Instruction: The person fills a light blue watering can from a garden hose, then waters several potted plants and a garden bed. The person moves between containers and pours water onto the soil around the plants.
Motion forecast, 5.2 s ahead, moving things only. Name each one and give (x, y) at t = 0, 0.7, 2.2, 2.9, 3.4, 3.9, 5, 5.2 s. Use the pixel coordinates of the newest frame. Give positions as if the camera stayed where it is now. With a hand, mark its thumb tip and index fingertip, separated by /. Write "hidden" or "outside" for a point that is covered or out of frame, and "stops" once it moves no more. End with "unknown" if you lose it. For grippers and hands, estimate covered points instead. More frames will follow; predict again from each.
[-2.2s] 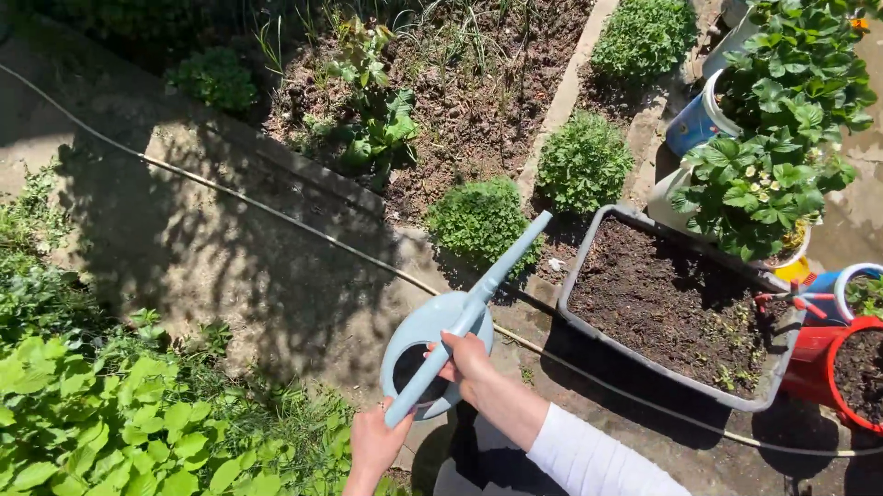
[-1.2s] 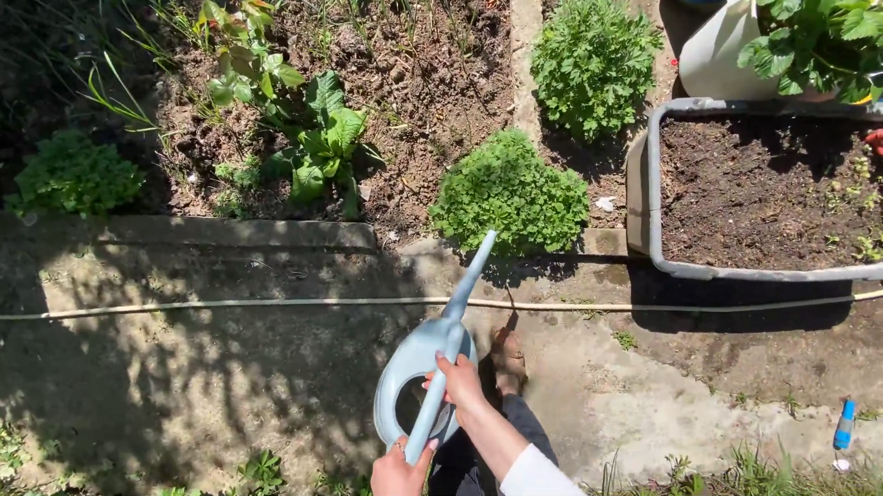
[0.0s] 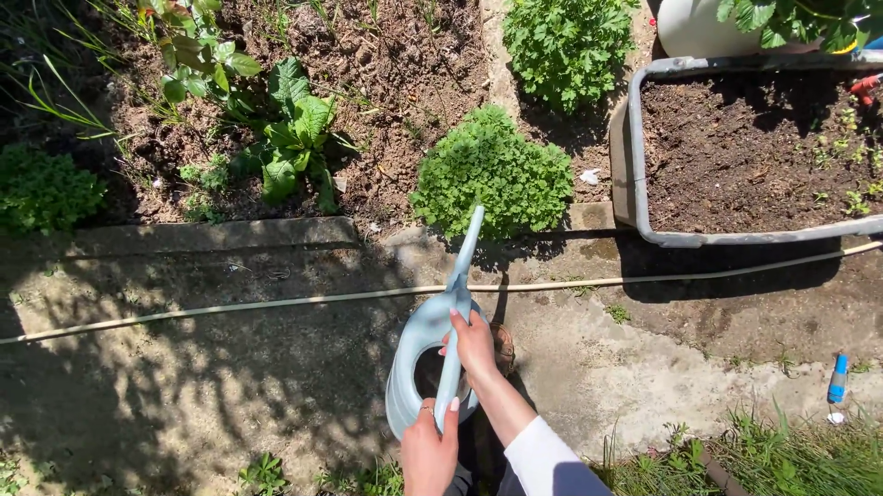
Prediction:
light blue watering can: (435, 362) (447, 357) (462, 344) (460, 343) (467, 339) (499, 333) (502, 330) (507, 327)
left hand: (454, 403)/(444, 417) (478, 384)/(460, 346) (515, 356)/(494, 320) (497, 356)/(472, 319) (504, 362)/(480, 322) (512, 352)/(490, 320) (522, 350)/(494, 323) (527, 347)/(517, 348)
right hand: (453, 309)/(451, 320) (473, 287)/(470, 298) (502, 266)/(500, 281) (471, 262)/(472, 277) (484, 262)/(483, 278) (558, 312)/(550, 307) (526, 363)/(503, 364) (538, 363)/(515, 365)

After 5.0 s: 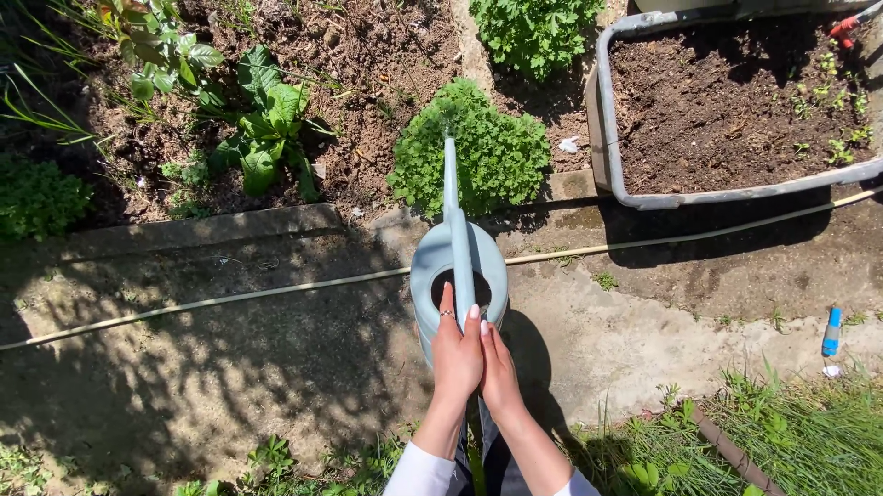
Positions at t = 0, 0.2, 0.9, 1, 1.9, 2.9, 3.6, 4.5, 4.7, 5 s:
light blue watering can: (458, 293) (465, 291) (503, 292) (505, 293) (550, 314) (497, 263) (442, 211) (407, 215) (399, 212) (380, 209)
left hand: (473, 310)/(450, 287) (484, 309)/(478, 311) (510, 252)/(488, 237) (509, 251)/(487, 237) (565, 269)/(536, 249) (505, 217)/(479, 205) (448, 173)/(430, 164) (415, 180)/(405, 172) (405, 181)/(395, 176) (381, 182)/(375, 177)
right hand: (482, 324)/(464, 327) (494, 323)/(475, 327) (518, 305)/(519, 293) (521, 307)/(521, 294) (573, 326)/(570, 311) (510, 270)/(510, 260) (447, 207)/(446, 205) (403, 211)/(409, 209) (391, 207)/(392, 209) (367, 206)/(375, 210)

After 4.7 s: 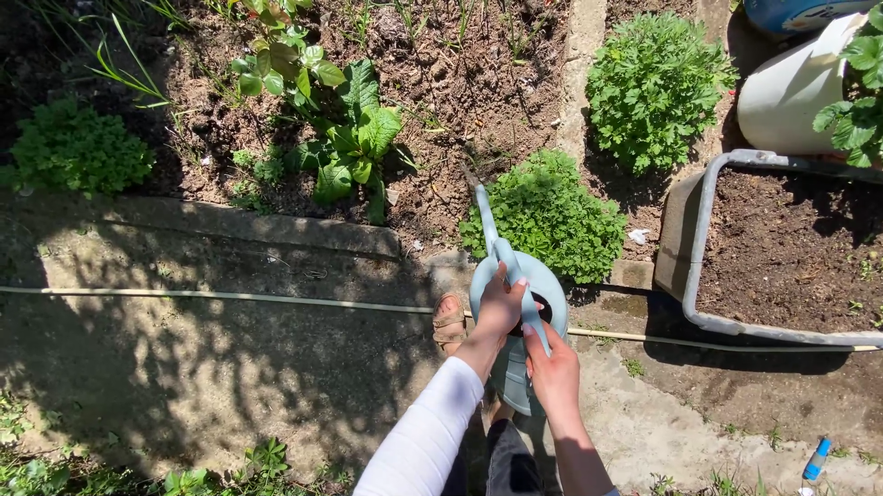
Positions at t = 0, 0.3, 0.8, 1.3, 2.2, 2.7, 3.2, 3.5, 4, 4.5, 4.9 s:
light blue watering can: (517, 316) (501, 309) (492, 311) (505, 294) (547, 249) (550, 238) (519, 222) (502, 214) (522, 218) (572, 211) (576, 174)
left hand: (523, 279)/(505, 262) (500, 274)/(487, 259) (499, 272)/(477, 260) (513, 248)/(491, 237) (559, 200)/(531, 192) (552, 187)/(522, 182) (521, 174)/(488, 174) (508, 169)/(476, 162) (541, 170)/(510, 164) (548, 202)/(543, 199) (536, 207)/(525, 191)
right hand: (529, 327)/(521, 320) (508, 321)/(505, 317) (497, 321)/(502, 317) (511, 297)/(515, 294) (557, 246)/(559, 243) (557, 237)/(559, 233) (520, 223)/(525, 219) (501, 202)/(505, 202) (536, 211)/(537, 211) (597, 199)/(591, 203) (607, 152)/(603, 160)

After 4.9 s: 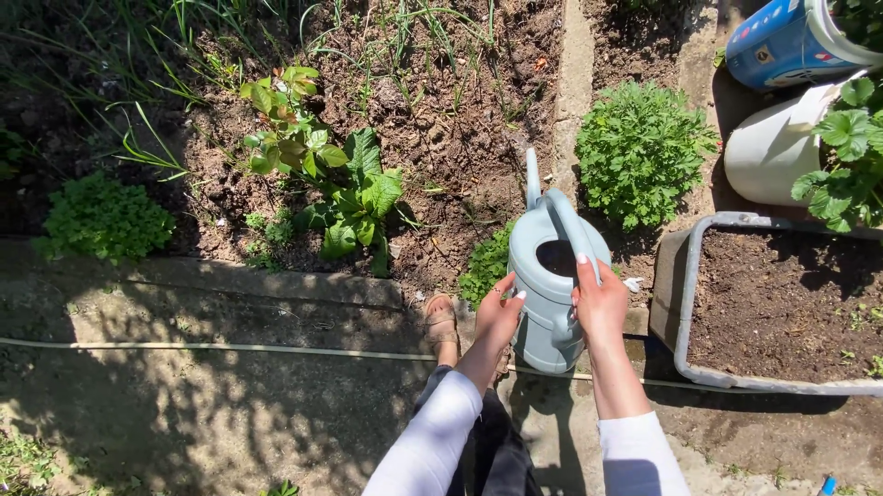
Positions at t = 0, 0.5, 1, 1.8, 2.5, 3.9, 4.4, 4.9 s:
light blue watering can: (555, 276) (525, 260) (492, 242) (451, 229) (512, 248) (555, 297) (548, 296) (549, 305)
left hand: (522, 295)/(512, 276) (530, 297)/(504, 275) (492, 278)/(465, 257) (464, 274)/(433, 251) (493, 286)/(469, 258) (585, 477)/(593, 432) unknown
right hand: (580, 260)/(579, 261) (543, 240)/(544, 239) (501, 219)/(506, 219) (448, 201)/(458, 203) (519, 224)/(518, 226) (537, 258)/(534, 261) (546, 270)/(549, 266) (566, 282)/(568, 281)

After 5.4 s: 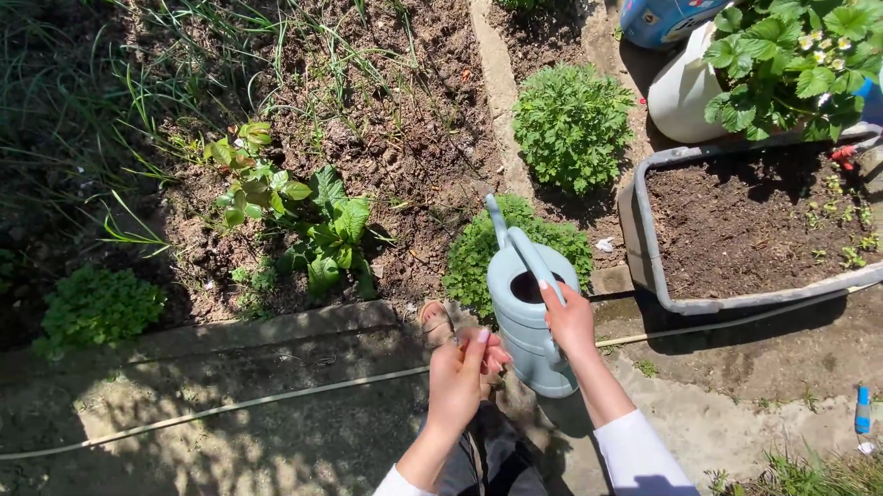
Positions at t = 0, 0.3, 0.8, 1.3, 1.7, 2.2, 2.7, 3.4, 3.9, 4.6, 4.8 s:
light blue watering can: (534, 306) (548, 339) (546, 349) (532, 360) (513, 370) (473, 373) (424, 364) (376, 359) (348, 353) (316, 364) (325, 364)
left hand: (482, 333)/(497, 346) (495, 333)/(498, 312) (507, 356)/(494, 341) (507, 367)/(493, 357) (485, 368)/(467, 367) (453, 376)/(435, 374) (408, 369)/(393, 369) (360, 362)/(351, 355) (336, 361)/(323, 352) (301, 373)/(296, 371) (310, 374)/(304, 373)
right hand: (545, 283)/(539, 289) (552, 318)/(556, 320) (553, 338)/(556, 337) (532, 352)/(534, 346) (504, 370)/(508, 361) (456, 377)/(467, 367) (406, 366)/(420, 357) (361, 350)/(375, 348) (330, 340)/(344, 337) (297, 350)/(317, 344) (302, 350)/(321, 345)

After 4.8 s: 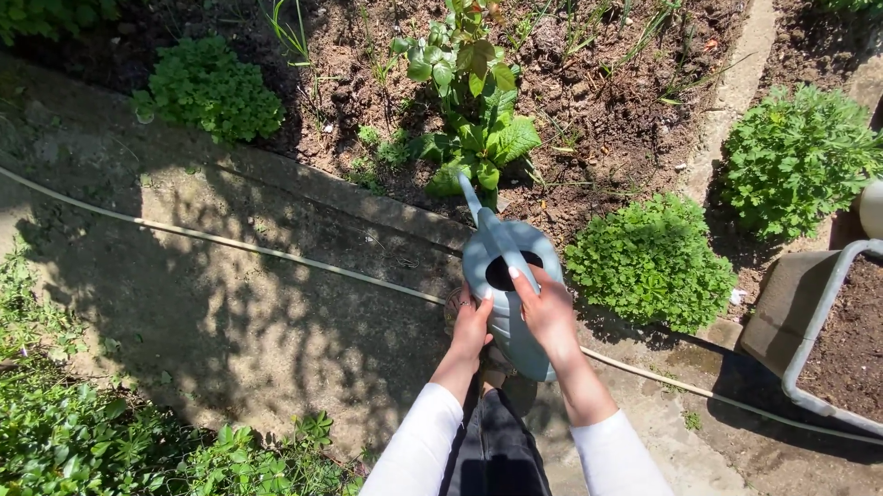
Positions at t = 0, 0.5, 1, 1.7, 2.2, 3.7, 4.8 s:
light blue watering can: (513, 287) (554, 296) (582, 314) (558, 334) (534, 327) (442, 255) (441, 196)
left hand: (493, 288)/(465, 279) (529, 293)/(501, 282) (560, 310)/(527, 298) (536, 334)/(503, 324) (514, 325)/(485, 316) (425, 255)/(408, 248) (420, 195)/(407, 190)
right hand: (514, 263)/(518, 265) (561, 274)/(560, 275) (588, 297)/(586, 298) (560, 324)/(566, 319) (534, 314)/(539, 310) (439, 235)/(445, 238) (453, 169)/(457, 179)

